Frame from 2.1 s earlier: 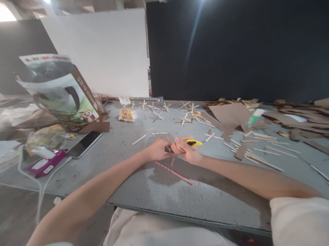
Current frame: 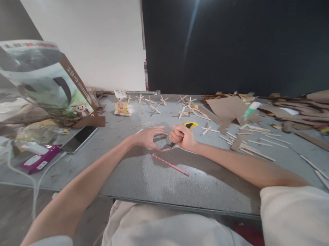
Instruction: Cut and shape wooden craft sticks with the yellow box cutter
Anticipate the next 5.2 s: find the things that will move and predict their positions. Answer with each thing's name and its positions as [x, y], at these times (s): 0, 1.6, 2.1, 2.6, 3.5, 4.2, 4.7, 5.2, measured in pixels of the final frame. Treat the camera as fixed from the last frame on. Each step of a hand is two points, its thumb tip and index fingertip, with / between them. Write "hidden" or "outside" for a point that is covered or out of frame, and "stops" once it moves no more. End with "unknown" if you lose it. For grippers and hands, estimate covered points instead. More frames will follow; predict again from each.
left hand: [162, 151]/[168, 138] [169, 140]/[172, 138] [167, 152]/[164, 140] [167, 138]/[168, 136] [162, 147]/[172, 145] [175, 156]/[175, 146] stops

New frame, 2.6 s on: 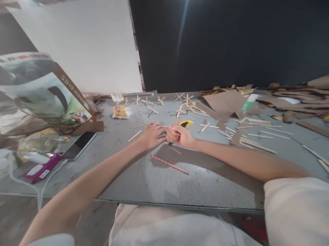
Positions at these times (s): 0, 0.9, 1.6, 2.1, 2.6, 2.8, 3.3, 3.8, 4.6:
short wooden craft stick: [176, 150] [176, 150] [167, 147] [167, 147] [167, 147] [167, 147] [165, 148] [165, 149] [162, 152]
red patterned pencil: [170, 165] [170, 165] [170, 165] [170, 165] [170, 165] [170, 165] [177, 165] [181, 165] [182, 166]
left hand: [166, 138]/[167, 136] [162, 148]/[172, 145] [175, 156]/[175, 146] [175, 157]/[176, 144] [175, 157]/[176, 145] [174, 156]/[174, 146] [175, 157]/[171, 151] [177, 153]/[173, 148] [174, 158]/[174, 142]

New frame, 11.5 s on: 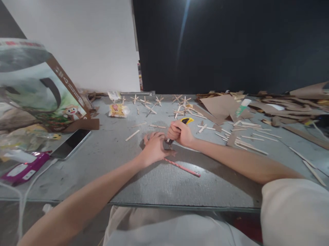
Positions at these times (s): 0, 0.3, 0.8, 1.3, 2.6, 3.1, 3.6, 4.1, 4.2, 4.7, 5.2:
yellow and black box cutter: [180, 127] [179, 127] [181, 133] [186, 140] [185, 144] [183, 140] [186, 141] [183, 146] [182, 147] [183, 143] [182, 147]
short wooden craft stick: [171, 146] [170, 146] [165, 146] [164, 139] [162, 138] [162, 139] [160, 135] stops
left hand: [176, 155]/[170, 146] [174, 154]/[170, 142] [174, 156]/[172, 137] [169, 146]/[169, 135] [168, 140]/[164, 131] [171, 141]/[163, 134] [169, 136]/[160, 130] [168, 138]/[163, 138] [165, 139]/[163, 138] [168, 139]/[163, 139] [169, 135]/[166, 139]
right hand: [169, 123]/[181, 132] [167, 123]/[180, 131] [172, 122]/[180, 137] [184, 133]/[176, 141] [189, 142]/[176, 140] [188, 132]/[177, 140] [192, 138]/[178, 138] [185, 148]/[173, 141] [183, 148]/[171, 141] [186, 142]/[173, 140] [184, 150]/[171, 141]

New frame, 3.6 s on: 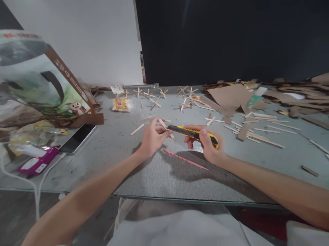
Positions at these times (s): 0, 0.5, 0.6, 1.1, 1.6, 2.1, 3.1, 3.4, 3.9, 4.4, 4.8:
yellow and black box cutter: [194, 134] [191, 139] [190, 140] [192, 136] [190, 140] [192, 134] [189, 139] [191, 133] [191, 128] stops
left hand: [175, 129]/[166, 123] [174, 131]/[169, 131] [171, 132]/[169, 131] [174, 132]/[169, 132] [175, 128]/[172, 132] [175, 129]/[170, 134] [172, 133]/[169, 137] [176, 131]/[168, 137] [174, 132]/[168, 137] stops
right hand: [202, 131]/[185, 130] [194, 141]/[180, 134] [192, 141]/[178, 134] [195, 134]/[180, 133] [192, 143]/[178, 133] [198, 131]/[182, 131] [190, 140]/[177, 135] [195, 127]/[181, 132] [197, 118]/[184, 127] [194, 119]/[184, 127] [198, 122]/[182, 126]

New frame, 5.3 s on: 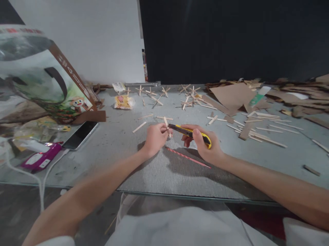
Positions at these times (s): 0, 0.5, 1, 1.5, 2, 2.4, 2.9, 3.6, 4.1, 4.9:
yellow and black box cutter: [191, 133] [194, 132] [192, 132] [193, 130] [193, 125] [193, 126] [193, 130] [190, 134] [193, 128] [196, 126]
left hand: [171, 130]/[170, 133] [175, 126]/[172, 130] [172, 127]/[172, 130] [174, 127]/[170, 132] [176, 128]/[169, 133] [177, 128]/[169, 133] [176, 127]/[171, 131] [173, 131]/[170, 132] [176, 128]/[169, 133] [174, 126]/[167, 112]
right hand: [193, 130]/[180, 130] [199, 130]/[184, 127] [197, 131]/[182, 128] [198, 126]/[183, 128] [200, 116]/[186, 124] [199, 116]/[185, 123] [201, 124]/[184, 127] [195, 133]/[180, 130] [200, 121]/[183, 125] [205, 120]/[189, 121]

